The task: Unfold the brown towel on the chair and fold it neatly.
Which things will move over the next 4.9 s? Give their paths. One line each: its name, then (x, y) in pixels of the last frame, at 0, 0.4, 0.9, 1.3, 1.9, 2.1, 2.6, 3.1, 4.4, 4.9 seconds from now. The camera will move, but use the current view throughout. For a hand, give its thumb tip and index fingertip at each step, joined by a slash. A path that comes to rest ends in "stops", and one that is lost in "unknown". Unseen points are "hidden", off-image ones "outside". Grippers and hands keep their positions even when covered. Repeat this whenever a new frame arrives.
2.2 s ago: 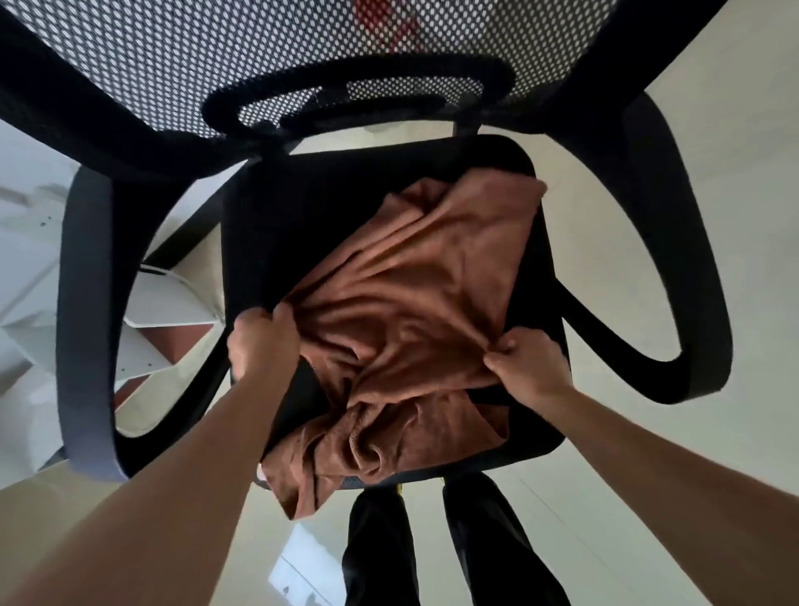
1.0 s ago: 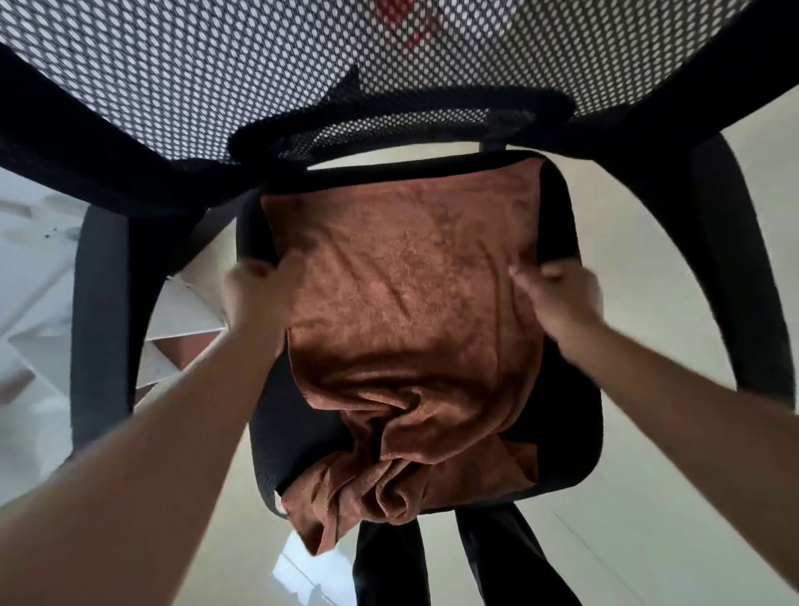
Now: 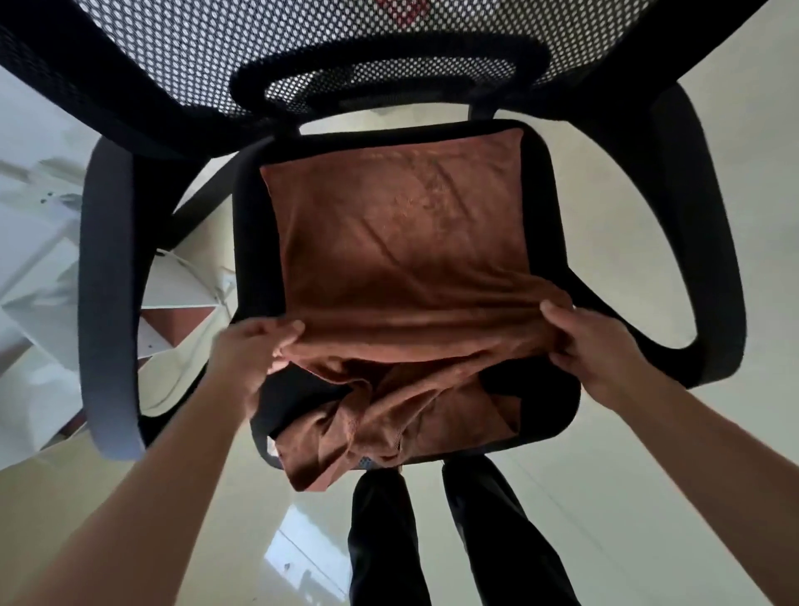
brown towel: (402, 300) (398, 294) (397, 295) (401, 297) (402, 284) (405, 286) (406, 263) (406, 257) (425, 577) outside
left hand: (305, 330)/(293, 330) (321, 290)/(293, 309) (306, 362)/(308, 364) (308, 363)/(307, 364) (287, 270)/(285, 272) (315, 341)/(296, 346) (280, 297)/(280, 310) (325, 382)/(314, 397) outside outside
right hand: (538, 303)/(538, 310) (499, 270)/(506, 284) (499, 307)/(496, 311) (496, 304)/(500, 311) (516, 220)/(524, 234) (513, 295)/(535, 298) (539, 245)/(539, 256) (503, 355)/(510, 366) outside outside

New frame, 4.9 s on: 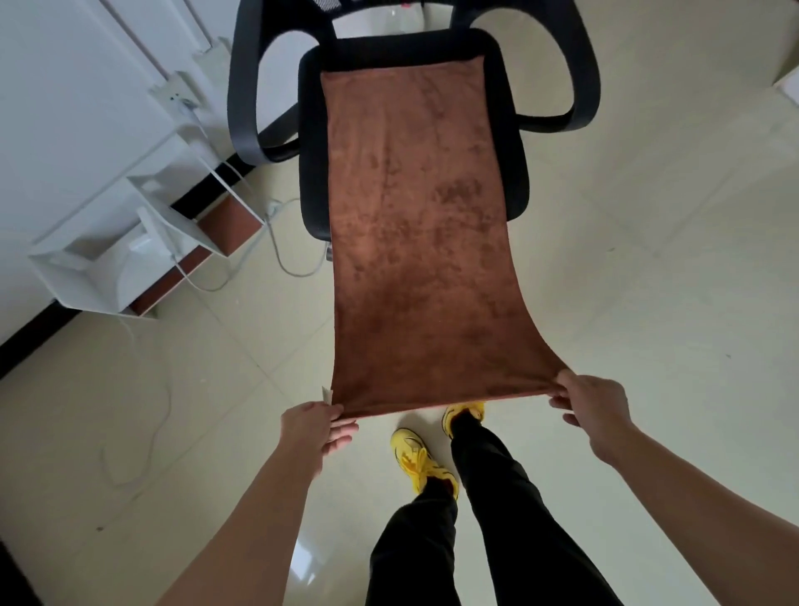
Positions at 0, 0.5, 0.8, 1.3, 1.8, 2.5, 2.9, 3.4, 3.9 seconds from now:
brown towel: (422, 247) (417, 138) (412, 102) (412, 113) (411, 145) (410, 135) (412, 127) (412, 128) (413, 152)
left hand: (335, 417)/(330, 415) (292, 168)/(296, 158) (306, 77)/(306, 68) (324, 58)/(327, 56) (335, 82)/(329, 81) (346, 180)/(338, 176) (345, 164)/(337, 169) (326, 192)/(325, 193) (341, 242)/(334, 235)
right hand: (560, 379)/(555, 391) (550, 134)/(551, 137) (522, 75)/(512, 47) (482, 32)/(484, 32) (480, 67)/(483, 75) (486, 178)/(495, 183) (501, 146)/(502, 162) (513, 165)/(515, 185) (507, 218)/(511, 212)

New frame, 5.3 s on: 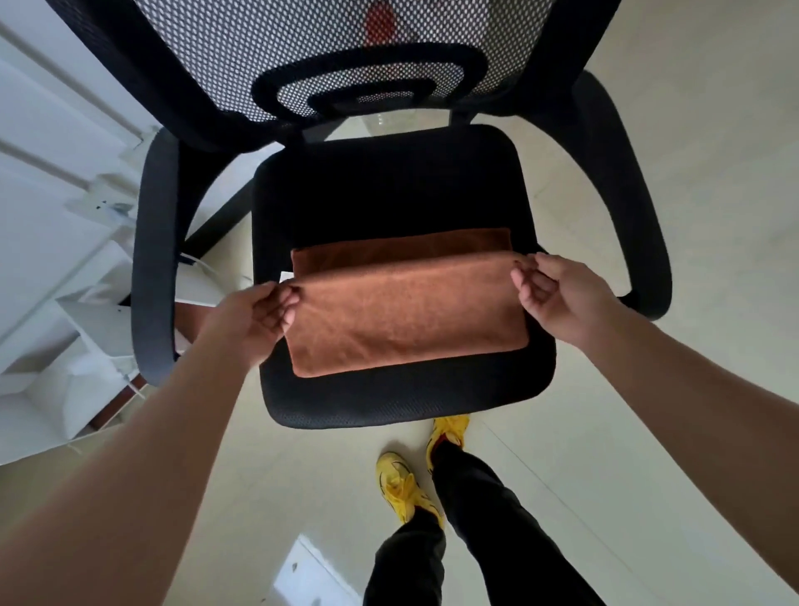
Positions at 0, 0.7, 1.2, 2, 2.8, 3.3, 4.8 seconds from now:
brown towel: (407, 302) (405, 291) (406, 289) (408, 302) (416, 296) (409, 302) (339, 308)
left hand: (276, 289)/(281, 286) (342, 255)/(349, 253) (313, 354)/(306, 362) (343, 362)/(345, 369) (349, 298)/(329, 257) (356, 366)/(337, 279) (249, 341)/(252, 318)
right hand: (532, 259)/(525, 259) (441, 245)/(433, 242) (520, 324)/(531, 317) (459, 338)/(456, 342) (509, 243)/(512, 239) (490, 289)/(523, 282) (302, 303)/(315, 281)

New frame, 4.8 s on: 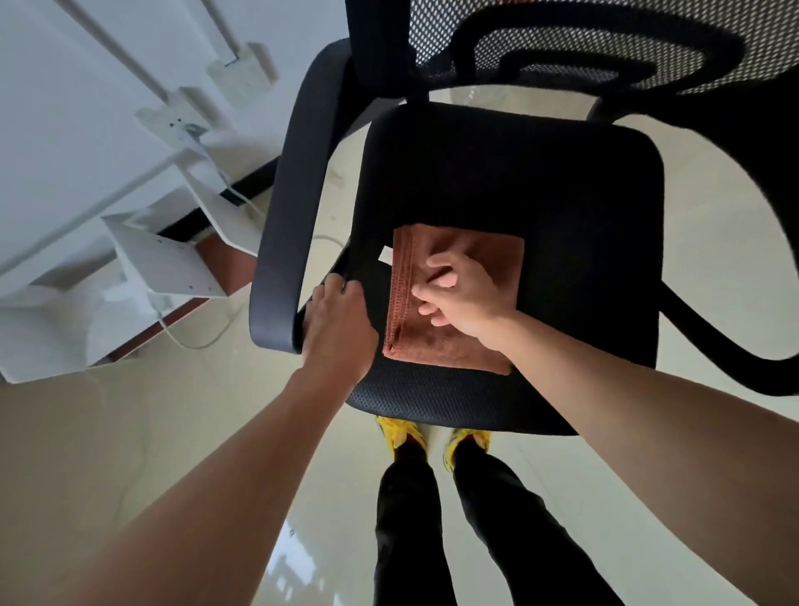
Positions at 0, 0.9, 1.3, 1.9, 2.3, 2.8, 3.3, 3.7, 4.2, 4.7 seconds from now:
brown towel: (452, 300) (458, 296) (498, 300) (537, 311) (531, 308) (540, 312) (542, 322) (542, 332) stops
left hand: (352, 317)/(353, 290) (414, 339)/(422, 246) (448, 326)/(440, 272) (507, 258)/(513, 263) (518, 268)/(531, 220) (507, 279)/(514, 268) (485, 287)/(511, 283) (542, 331)/(554, 298) (520, 343)/(529, 293) (525, 346)/(527, 286)
right hand: (415, 287)/(427, 264) (522, 342)/(523, 356) (533, 325)/(542, 323) (565, 355)/(609, 337) (548, 351)/(568, 358) (581, 347)/(588, 344) (603, 356)/(603, 345) (624, 355)/(600, 351) (559, 343)/(573, 310) (565, 340)/(582, 303)

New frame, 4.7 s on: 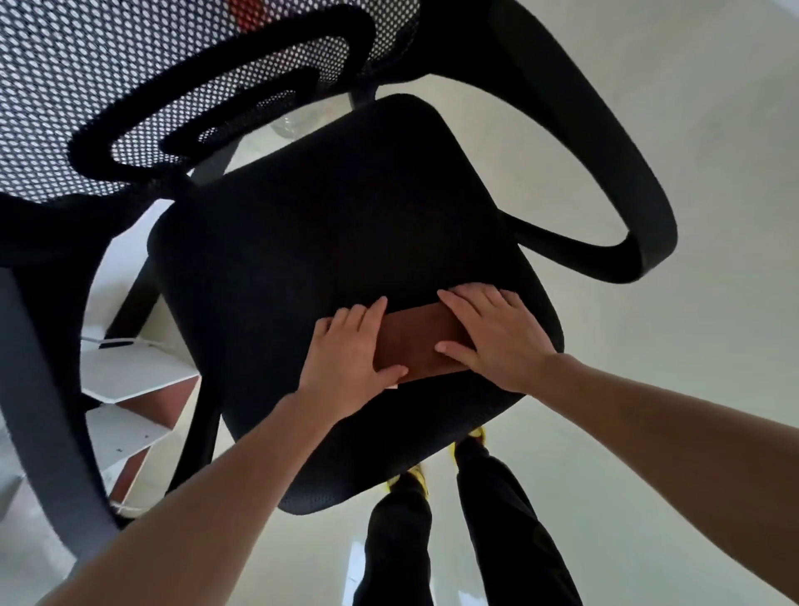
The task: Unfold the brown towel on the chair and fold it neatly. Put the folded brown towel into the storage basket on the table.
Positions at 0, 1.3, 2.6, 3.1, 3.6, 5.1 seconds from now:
brown towel: (418, 341) hidden hidden outside outside outside

